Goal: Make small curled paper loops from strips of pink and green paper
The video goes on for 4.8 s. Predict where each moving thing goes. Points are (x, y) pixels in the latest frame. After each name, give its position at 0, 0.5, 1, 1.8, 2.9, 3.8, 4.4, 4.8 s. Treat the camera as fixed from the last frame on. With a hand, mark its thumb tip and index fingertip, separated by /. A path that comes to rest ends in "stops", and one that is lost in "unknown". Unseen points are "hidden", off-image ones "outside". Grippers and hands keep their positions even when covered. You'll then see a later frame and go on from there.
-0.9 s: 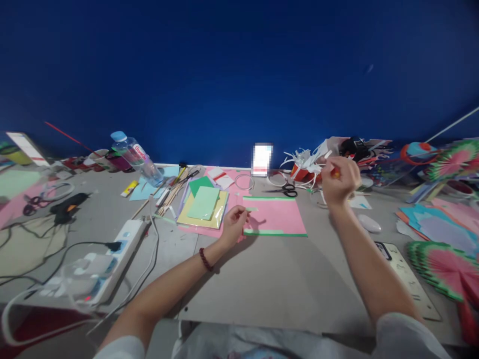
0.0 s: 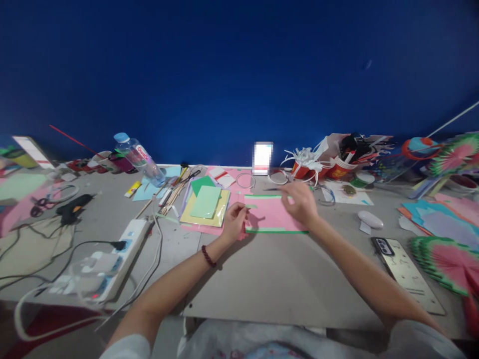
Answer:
light green paper strip: (252, 206) (251, 205) (265, 217) (273, 228) (286, 228) stops
left hand: (248, 207)/(247, 212) (247, 206)/(247, 213) (258, 216)/(259, 219) (264, 237)/(272, 232) (278, 250)/(280, 243) (278, 237)/(277, 234) stops
right hand: (284, 195)/(278, 191) (265, 238)/(255, 233) (273, 222)/(269, 223) (277, 226)/(280, 231) (287, 225)/(290, 230) stops

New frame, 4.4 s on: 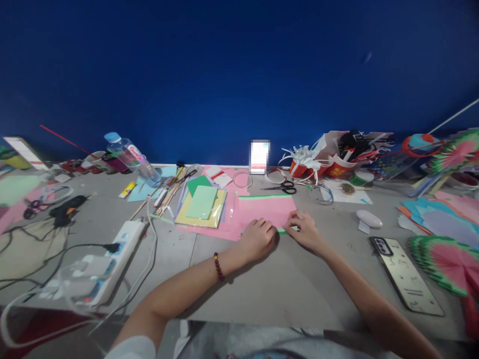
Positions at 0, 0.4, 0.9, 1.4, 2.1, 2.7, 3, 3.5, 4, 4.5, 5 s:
left hand: (274, 237)/(273, 234) (275, 236)/(275, 234) (275, 236)/(275, 233) (276, 236)/(276, 233) (275, 239)/(283, 232) (276, 241)/(281, 233) stops
right hand: (284, 225)/(286, 231) (284, 226)/(286, 231) (284, 225)/(286, 230) (284, 225)/(285, 230) (285, 226)/(285, 230) (294, 223)/(298, 229) (295, 224)/(298, 229) (295, 224)/(297, 229) (295, 224)/(296, 229) (296, 235)/(287, 225) (297, 245)/(287, 232)

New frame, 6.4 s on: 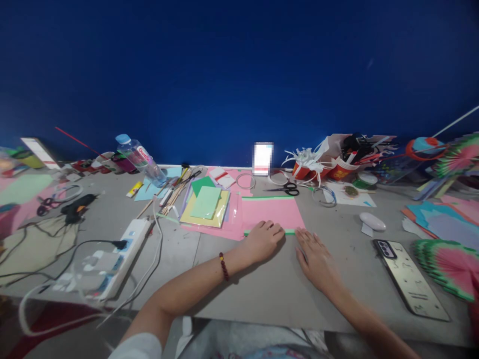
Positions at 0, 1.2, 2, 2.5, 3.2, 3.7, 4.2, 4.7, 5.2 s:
short light green paper strip: hidden hidden (250, 193) (278, 219) (297, 232) (300, 232) (302, 233) (301, 232) (298, 232)
left hand: (275, 240)/(283, 234) (238, 194)/(238, 196) (252, 195)/(252, 195) (279, 221)/(279, 219) (290, 244)/(292, 242) (293, 247)/(298, 237) (296, 247)/(299, 238) (295, 247)/(299, 236) (291, 240)/(292, 236)
right hand: (298, 248)/(295, 228) (298, 248)/(295, 231) (298, 241)/(292, 230) (279, 220)/(279, 224) (306, 229)/(305, 232) (307, 229)/(306, 232) (306, 228)/(305, 232) stops

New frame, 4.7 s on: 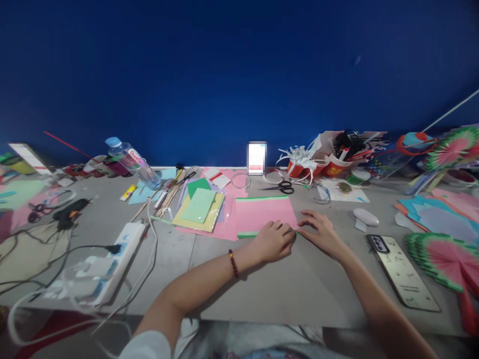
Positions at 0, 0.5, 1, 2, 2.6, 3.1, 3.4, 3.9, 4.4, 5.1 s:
left hand: (290, 245)/(294, 234) (286, 238)/(288, 235) (288, 238)/(289, 234) (282, 235)/(286, 233) (282, 236)/(286, 234) (282, 235)/(286, 233) (286, 238)/(292, 230) (299, 234)/(295, 231) stops
right hand: (299, 227)/(299, 226) (298, 227)/(298, 228) (297, 225)/(298, 227) (275, 206)/(267, 199) (274, 205)/(269, 200) (276, 207)/(268, 198) (279, 201)/(269, 193) (289, 195)/(283, 193) (317, 193)/(314, 188) (320, 191)/(318, 186)

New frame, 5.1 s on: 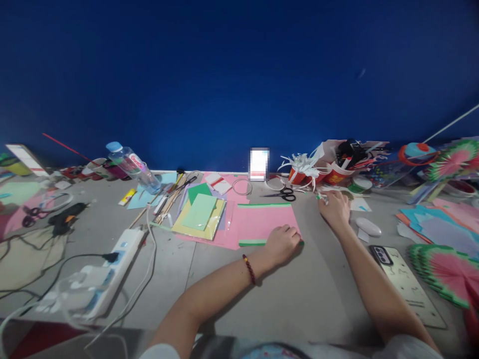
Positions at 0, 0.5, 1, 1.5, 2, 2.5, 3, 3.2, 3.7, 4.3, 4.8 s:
short light green paper strip: hidden hidden hidden (288, 216) (284, 213) (273, 206) (260, 204) (256, 206) (255, 208) (256, 204) (257, 204)
thin white tape roll: (242, 186) (242, 186) (242, 186) (242, 186) (242, 186) (242, 186) (242, 186) (242, 186) (243, 187) (254, 196) (255, 196)
small green paper scrap: (320, 197) (300, 198) stops
left hand: (300, 242)/(297, 243) (299, 235)/(297, 236) (295, 229)/(295, 232) (288, 212)/(285, 221) (284, 210)/(281, 217) (279, 208)/(275, 212) (260, 205)/(257, 208) (258, 205)/(253, 209) (255, 207)/(253, 210) (255, 207)/(256, 208) (256, 206)/(258, 207)
right hand: (322, 199)/(321, 194) (303, 204)/(296, 198) (316, 198)/(311, 194) (305, 197)/(302, 198) (289, 200)/(285, 201) (274, 204)/(275, 207) (262, 197)/(260, 203) (262, 191)/(255, 192) (251, 192)/(249, 195) (257, 201)/(256, 199) (260, 201)/(257, 192)

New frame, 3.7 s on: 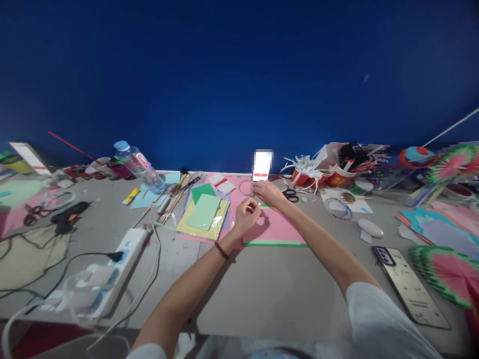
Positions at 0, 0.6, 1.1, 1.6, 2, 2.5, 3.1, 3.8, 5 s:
short light green paper strip: (260, 208) (262, 204) (263, 203) (249, 191) (249, 190) (253, 199) (255, 202) (257, 204) (259, 205)
thin white tape roll: (247, 187) (260, 196) (261, 196) (264, 203) (266, 207) stops
left hand: (260, 207)/(258, 210) (261, 207)/(262, 208) (263, 206)/(264, 207) (251, 192)/(244, 195) (251, 194)/(250, 188) (253, 196)/(252, 194) (256, 196)/(253, 195) (256, 200)/(255, 198) (258, 201)/(257, 199)
right hand: (255, 193)/(253, 196) (263, 202)/(261, 199) (265, 201)/(262, 193) (264, 198)/(269, 200) (266, 198)/(269, 201) (261, 203)/(265, 208) stops

